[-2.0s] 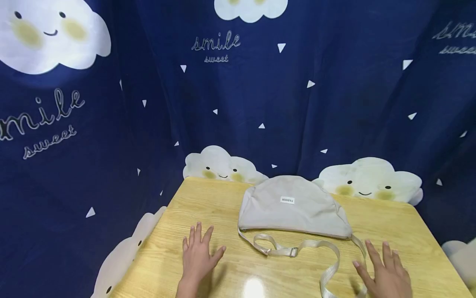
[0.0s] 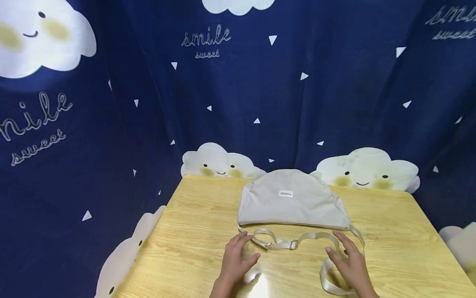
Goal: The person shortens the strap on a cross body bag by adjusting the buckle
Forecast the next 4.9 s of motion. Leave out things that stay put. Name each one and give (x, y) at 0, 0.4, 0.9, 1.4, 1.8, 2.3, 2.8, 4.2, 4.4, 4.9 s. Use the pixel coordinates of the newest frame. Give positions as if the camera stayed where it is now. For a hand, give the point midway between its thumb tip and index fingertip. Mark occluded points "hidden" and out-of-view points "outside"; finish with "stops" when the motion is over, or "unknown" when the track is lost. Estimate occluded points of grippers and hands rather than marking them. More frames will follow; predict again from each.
left hand: (258, 246) (268, 248) (271, 245) (279, 245) (288, 248) (292, 247) (292, 244) (289, 243) (290, 242) (292, 247)
right hand: (331, 239) (322, 238) (314, 235) (308, 236) (304, 235) (306, 236) (306, 237) (305, 240) stops

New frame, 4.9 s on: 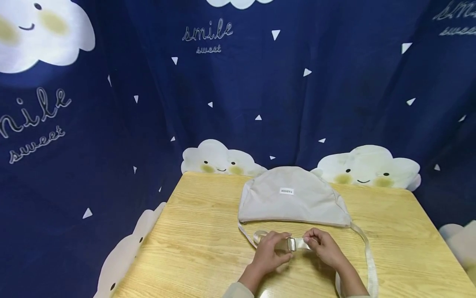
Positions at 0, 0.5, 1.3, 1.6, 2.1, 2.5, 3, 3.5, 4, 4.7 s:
beige cross body bag strap with buckle: (292, 244) (287, 244) (288, 249) (285, 247) (286, 249) (282, 247) (281, 245) (281, 247) stops
left hand: (293, 245) (289, 245) (291, 249) (287, 248) (289, 250) (285, 248) (283, 247) (285, 249) stops
right hand: (306, 238) (303, 241) (301, 248) (300, 248) (304, 251) (298, 250) (302, 253) (300, 252) (296, 252) (293, 252)

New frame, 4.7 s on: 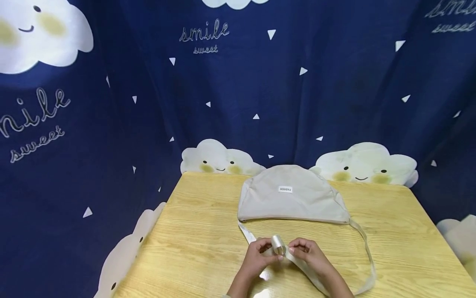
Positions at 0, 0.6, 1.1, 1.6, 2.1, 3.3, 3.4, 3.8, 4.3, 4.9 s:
left hand: (283, 249) (282, 251) (279, 248) (279, 248) (282, 248) (279, 249) (279, 249) (279, 247) (277, 245) (272, 248)

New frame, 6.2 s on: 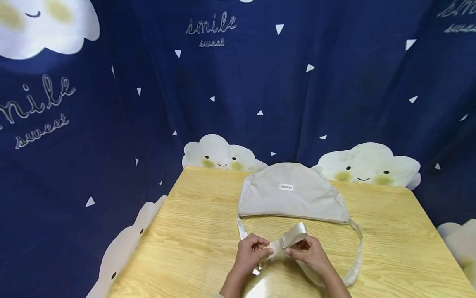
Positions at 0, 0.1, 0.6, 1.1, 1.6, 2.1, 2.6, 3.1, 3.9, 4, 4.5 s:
left hand: (272, 247) (272, 247) (266, 245) (257, 242) (272, 243) (279, 245) (278, 241) (275, 237) (263, 235) (259, 235) (262, 238)

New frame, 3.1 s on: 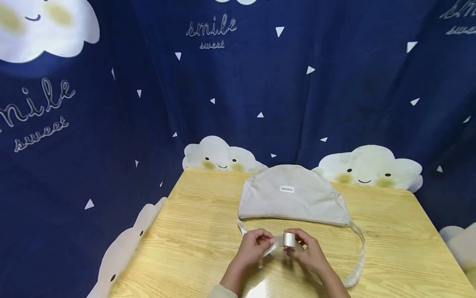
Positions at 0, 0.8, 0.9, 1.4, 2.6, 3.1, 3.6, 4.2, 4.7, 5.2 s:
left hand: (275, 240) (263, 237) (259, 238) (262, 240) (281, 247) (274, 244) (266, 243) (265, 242) (274, 244) (282, 245)

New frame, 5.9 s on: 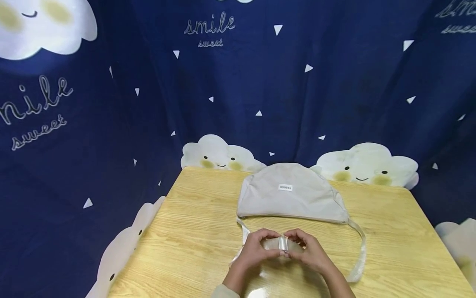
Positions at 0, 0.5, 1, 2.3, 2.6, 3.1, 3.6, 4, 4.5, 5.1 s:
beige cross body bag strap with buckle: (283, 243) (281, 244) (279, 241) (280, 238) stops
right hand: (287, 244) (296, 247) (292, 243) (296, 247) (291, 242) (292, 239) (298, 243) (295, 242) (292, 241) (301, 244)

